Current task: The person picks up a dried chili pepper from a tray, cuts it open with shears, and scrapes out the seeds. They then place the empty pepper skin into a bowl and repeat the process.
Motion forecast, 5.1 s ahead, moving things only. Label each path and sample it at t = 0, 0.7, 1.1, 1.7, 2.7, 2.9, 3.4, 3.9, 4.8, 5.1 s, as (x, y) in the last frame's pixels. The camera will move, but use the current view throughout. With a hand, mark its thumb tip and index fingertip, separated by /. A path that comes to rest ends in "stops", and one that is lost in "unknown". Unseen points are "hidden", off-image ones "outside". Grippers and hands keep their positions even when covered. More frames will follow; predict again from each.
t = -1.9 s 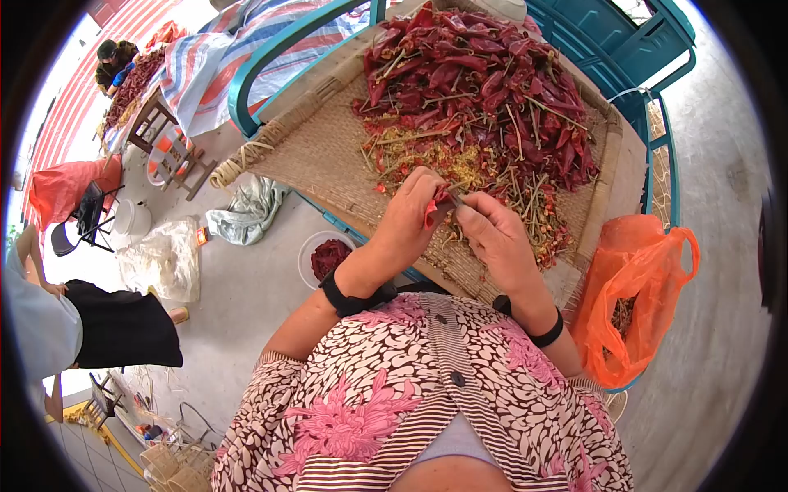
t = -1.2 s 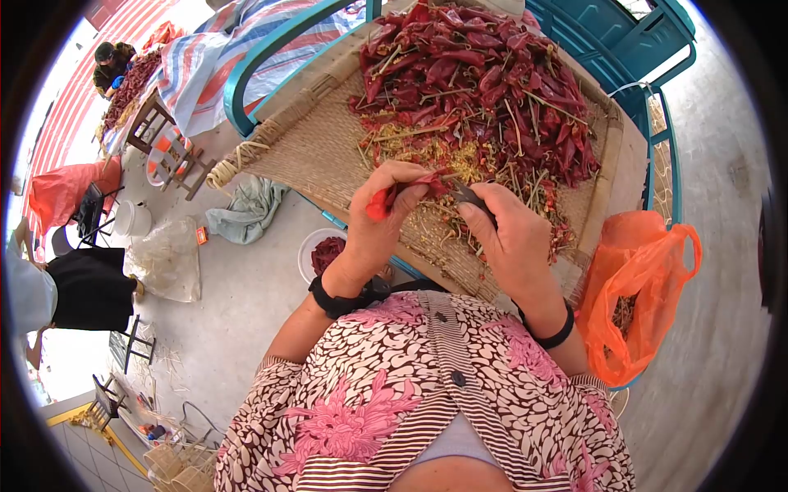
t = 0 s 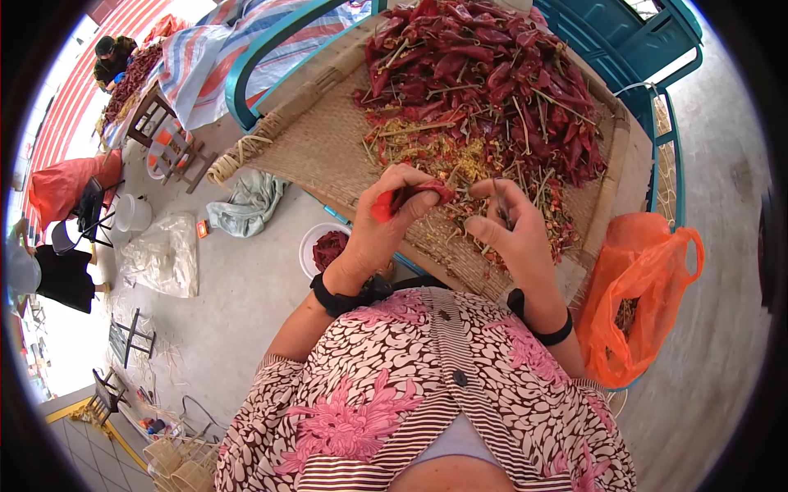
small shears with blue handles: (501, 209) (529, 181) (531, 198) (515, 214) (499, 207) (469, 160) (479, 157) (443, 175) (482, 175) (488, 169)
dried red chili pepper: (410, 197) (395, 187) (298, 246) (328, 250) hidden hidden hidden hidden hidden hidden
dried red chili pepper: hidden hidden hidden hidden (387, 117) (405, 141) (426, 162) (421, 173) (419, 177) (398, 167)
left hand: (436, 200)/(433, 187) (419, 185)/(423, 183) (312, 254)/(317, 249) (319, 260)/(321, 259) (370, 135)/(362, 110) (391, 159)/(391, 140) (433, 175)/(443, 155) (431, 171)/(439, 165) (420, 179)/(437, 187) (396, 160)/(420, 168)
right hand: (469, 215)/(470, 201) (503, 168)/(497, 168) (517, 194)/(520, 179) (501, 210)/(506, 199) (479, 201)/(482, 190) (449, 137)/(440, 140) (446, 151)/(443, 148) (434, 166)/(437, 154) (495, 144)/(483, 141) (469, 172)/(484, 163)

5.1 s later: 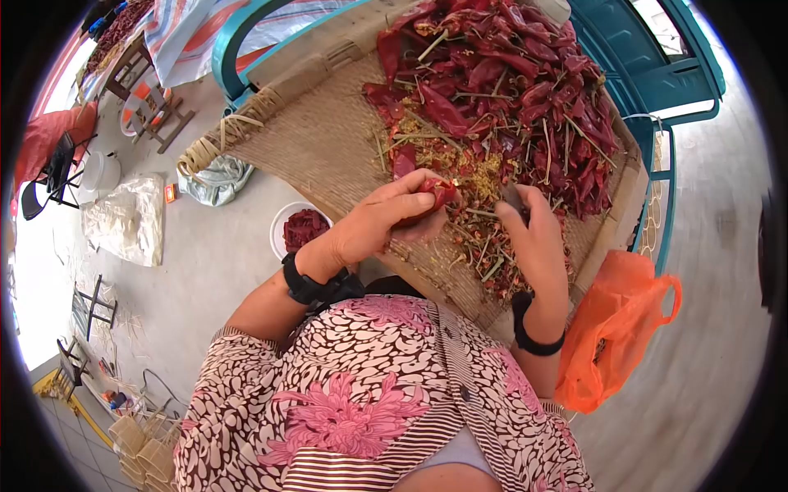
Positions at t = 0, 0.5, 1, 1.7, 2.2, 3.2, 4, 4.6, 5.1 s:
small shears with blue handles: (516, 204) (473, 213) (459, 223) (458, 222) (467, 237) (433, 206) (485, 223) (504, 221) (495, 224)
dried red chili pepper: (431, 197) (428, 197) (430, 213) (444, 220) (444, 224) (382, 183) (418, 199) (420, 199) (419, 228)
dried red chili pepper: (404, 160) (404, 160) (404, 160) (404, 160) (404, 160) (404, 160) (435, 200) (439, 226) (435, 239)
left hand: (435, 192)/(453, 199) (434, 209)/(445, 204) (435, 225)/(439, 226) (446, 230)/(444, 233) (446, 230)/(441, 243) (387, 193)/(387, 168) (446, 218)/(440, 194) (448, 215)/(452, 205) (443, 253)/(455, 239)
right hand: (498, 206)/(510, 195) (456, 226)/(466, 195) (451, 232)/(459, 207) (458, 230)/(454, 237) (473, 241)/(463, 242) (413, 212)/(417, 204) (456, 210)/(463, 198) (476, 205)/(466, 203) (511, 192)/(501, 200)

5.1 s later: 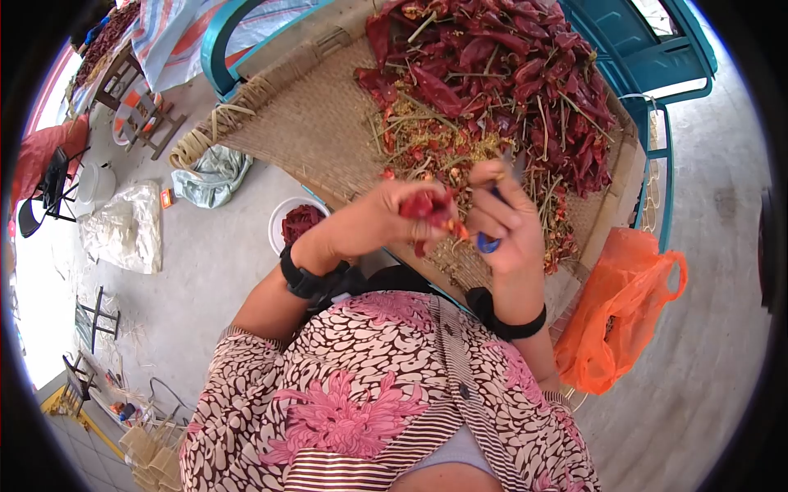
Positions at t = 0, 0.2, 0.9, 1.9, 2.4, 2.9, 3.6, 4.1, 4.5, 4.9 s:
small shears with blue handles: (497, 197) (495, 171) (487, 105) (482, 188) (475, 181) (478, 167) (510, 180) (517, 175) (563, 183) (543, 191)
dried red chili pepper: (419, 204) (401, 177) (392, 165) (448, 221) (407, 183) (401, 168) (425, 160) (436, 167) (438, 187) (260, 236)
dried red chili pepper: (436, 216) (421, 186) (409, 167) hidden hidden hidden hidden hidden hidden hidden
long dried red chili pepper: (436, 90) (436, 90) (444, 98) (452, 113) (439, 139) (423, 171) (443, 205) (456, 204) (462, 207) (289, 243)
left hand: (446, 229)/(458, 214) (437, 200)/(434, 189) (430, 177)/(419, 150) (439, 216)/(453, 196) (411, 185)/(414, 168) (416, 177)/(408, 156) (464, 175)/(459, 172) (475, 187)/(472, 176) (470, 203)/(466, 192) (296, 256)/(299, 234)
right hand: (511, 163)/(502, 172) (498, 172)/(502, 179) (466, 107)/(472, 117) (481, 134)/(471, 136) (461, 153)/(451, 160) (437, 165)/(444, 153) (473, 156)/(484, 159) (496, 153)/(495, 165) (536, 154)/(531, 160) (521, 179)/(523, 177)

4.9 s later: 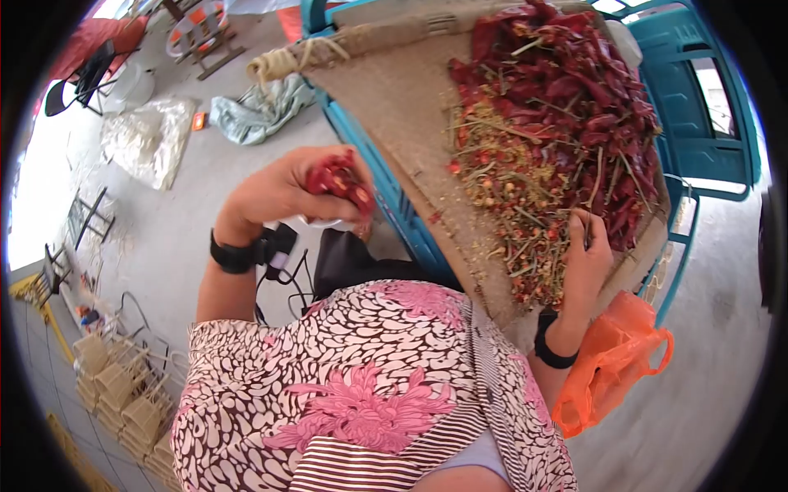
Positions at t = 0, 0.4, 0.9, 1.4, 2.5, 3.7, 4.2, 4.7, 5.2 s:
small shears with blue handles: (587, 234) (563, 217) (566, 124) (573, 193) (573, 197) (539, 216) (550, 232) (624, 218) (613, 115)
dried red chili pepper: hidden hidden hidden (555, 126) (528, 173) (512, 190) (513, 217) (480, 146) (488, 155)
left hand: (359, 212)/(370, 191) (319, 191)/(309, 165) (415, 250)/(425, 243) (520, 145)/(521, 147) (523, 184)/(535, 160) (511, 199)/(517, 202) (507, 221)/(515, 229) (469, 158)/(498, 155) (521, 186)/(516, 149)
right hand: (573, 216)/(573, 215) (549, 202)/(552, 199) (558, 119)/(567, 113) (562, 168)/(554, 160) (543, 176)/(552, 170) (542, 184)/(535, 193) (551, 205)/(539, 206) (612, 199)/(602, 197) (607, 119)/(619, 109)

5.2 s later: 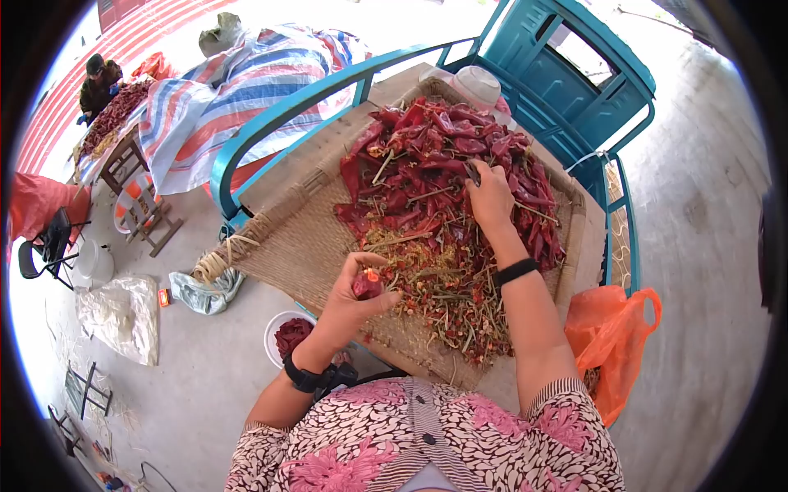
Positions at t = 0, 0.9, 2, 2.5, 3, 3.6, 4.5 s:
small shears with blue handles: (473, 173) (451, 266) (424, 296) (472, 256) (450, 163) (457, 265) (459, 298)
dried red chili pepper: (366, 284) (392, 277) (377, 308) (366, 295) (357, 277) (360, 274) (381, 299)
dried red chili pepper: hidden (417, 271) (403, 306) (391, 290) (368, 275) (373, 271) (398, 295)
dried red chili pepper: hidden hidden hidden hidden hidden (427, 228) (407, 281)
left hand: (397, 293)/(385, 268) (421, 286)/(422, 264) (399, 320)/(403, 320) (396, 305)/(399, 293) (392, 280)/(383, 273) (395, 268)/(394, 247) (417, 298)/(397, 272)
right hand: (469, 181)/(476, 165) (426, 272)/(429, 264) (413, 270)/(406, 282) (452, 242)/(449, 254) (443, 168)/(454, 158) (448, 244)/(440, 244) (426, 288)/(432, 273)

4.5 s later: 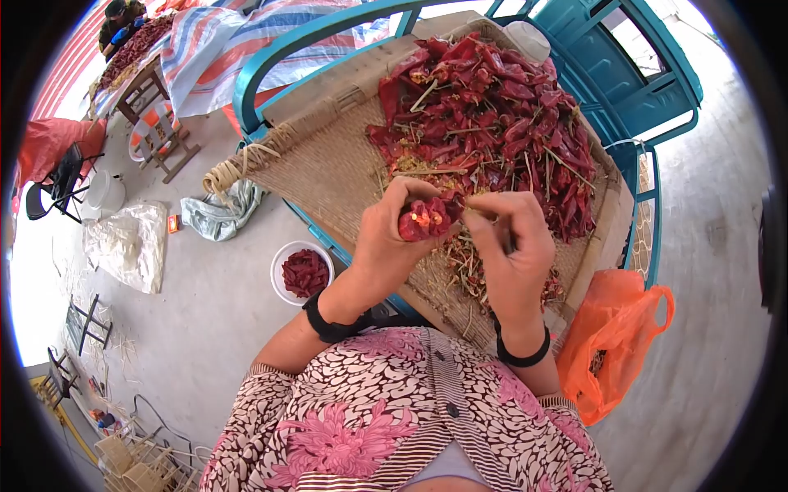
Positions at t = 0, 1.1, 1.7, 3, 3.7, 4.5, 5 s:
small shears with blue handles: (506, 234) (469, 237) (532, 214) (462, 255) (474, 243) (474, 245) (485, 251)
dried red chili pepper: (414, 224) (411, 240) (409, 233) (405, 223) (407, 235) (398, 256) (402, 233)
dried red chili pepper: (433, 221) (426, 236) (427, 233) (422, 219) (421, 233) (415, 261) hidden
dried red chili pepper: (448, 205) (439, 230) (443, 232) (436, 220) hidden hidden hidden
dried red chili pepper: hidden hidden hidden (454, 208) (434, 229) (435, 252) (421, 229)
left hand: (454, 229)/(436, 195) (439, 248)/(439, 227) (451, 254)/(447, 233) (452, 231)/(442, 212) (436, 244)/(435, 214) (422, 272)/(437, 245) (419, 240)/(415, 227)
right hand: (470, 215)/(480, 200) (456, 227)/(465, 219) (513, 202)/(507, 196) (464, 204)/(455, 219) (444, 231)/(444, 216) (454, 230)/(448, 233) (446, 229)/(454, 219)

